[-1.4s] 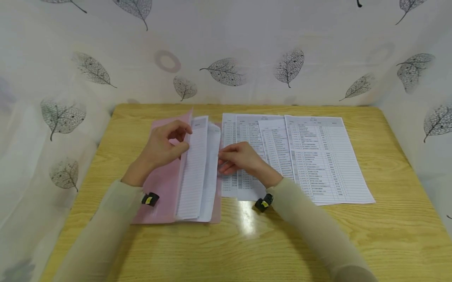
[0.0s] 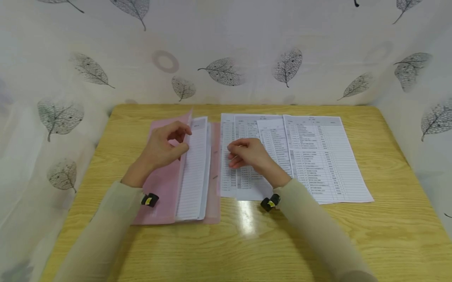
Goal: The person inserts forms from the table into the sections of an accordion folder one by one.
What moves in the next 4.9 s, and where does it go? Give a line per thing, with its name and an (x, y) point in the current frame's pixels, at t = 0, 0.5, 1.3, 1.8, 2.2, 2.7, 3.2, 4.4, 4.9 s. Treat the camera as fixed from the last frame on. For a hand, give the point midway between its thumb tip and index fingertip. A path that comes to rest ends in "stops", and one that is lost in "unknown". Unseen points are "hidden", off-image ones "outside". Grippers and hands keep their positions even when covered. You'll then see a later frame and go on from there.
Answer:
printed paper form: (323, 157) (323, 157) (323, 157) (325, 156) (327, 154) (328, 155) (313, 153) (278, 146) (260, 149)
right hand: (228, 148) (278, 137) (341, 140) (352, 161) (351, 158) (350, 152) (336, 144) (304, 147) (287, 148)

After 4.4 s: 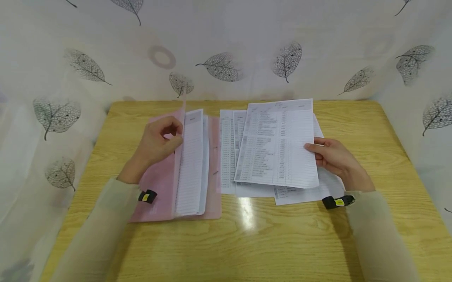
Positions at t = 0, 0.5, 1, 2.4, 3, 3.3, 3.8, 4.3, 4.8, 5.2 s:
printed paper form: (278, 143) (259, 146) (249, 147) (243, 159) (224, 163) (223, 158) (210, 161) stops
right hand: (303, 143) (287, 145) (275, 144) (266, 152) (245, 153) (246, 149) (225, 155) (226, 161) (216, 164) (214, 165)

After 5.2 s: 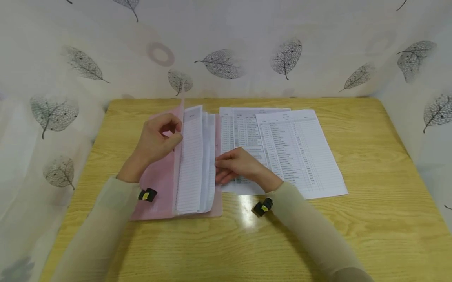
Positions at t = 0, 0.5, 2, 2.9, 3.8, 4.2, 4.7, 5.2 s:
printed paper form: (299, 152) (299, 152) (299, 152) (298, 151) (288, 154) (278, 156) (265, 149) (255, 146)
right hand: (214, 164) (208, 162) (322, 141) (328, 151) (316, 145) (307, 146) (295, 143) (285, 142)

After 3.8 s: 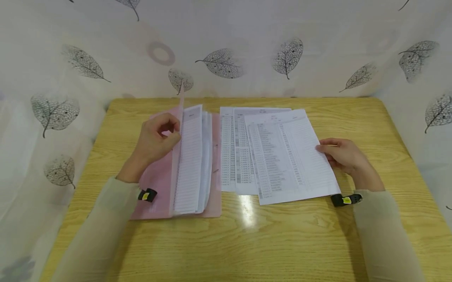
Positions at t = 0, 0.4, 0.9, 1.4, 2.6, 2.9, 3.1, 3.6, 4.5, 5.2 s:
printed paper form: (290, 154) (279, 155) (265, 147) (255, 145) (249, 152) (251, 150) (249, 152) (249, 153) (227, 163) (222, 165)
right hand: (316, 145) (308, 146) (296, 143) (286, 142) (280, 147) (282, 147) (280, 147) (279, 145) (258, 152) (254, 154)

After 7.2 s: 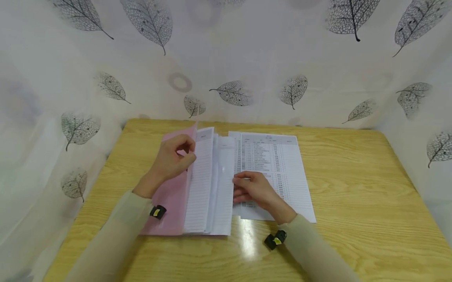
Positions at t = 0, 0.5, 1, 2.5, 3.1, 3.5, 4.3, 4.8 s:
printed paper form: (237, 160) (237, 160) (237, 160) (237, 160) (237, 160) (237, 160) (239, 174) (238, 173)
left hand: (191, 153) (193, 153) (197, 154) (200, 148) (202, 155) (203, 155) (200, 155) (200, 153)
right hand: (233, 180) (223, 180) (222, 180) (223, 178) (280, 162) (299, 171) (304, 174) (309, 172)

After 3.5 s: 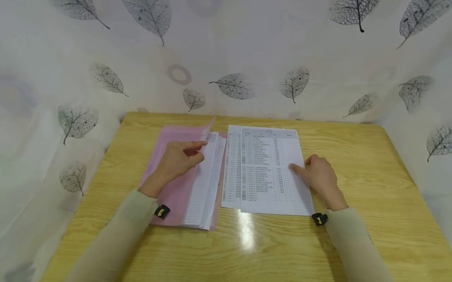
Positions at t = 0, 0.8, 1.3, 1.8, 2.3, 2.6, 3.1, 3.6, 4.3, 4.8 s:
pink accordion folder: (186, 175) (184, 176) (185, 175) (185, 174) (185, 174) (184, 173) (184, 171) (185, 168) stops
printed paper form: (275, 169) (282, 171) (284, 168) (279, 166) (278, 171) (276, 176) (268, 175) (263, 173) (263, 169) (258, 169)
left hand: (203, 150) (200, 150) (200, 148) (202, 149) (198, 145) (195, 144) (193, 141) (191, 137) (188, 133) (187, 132)
right hand: (299, 165) (304, 168) (309, 166) (305, 160) (300, 154) (297, 162) (293, 161) (290, 161) (291, 162) (286, 163)

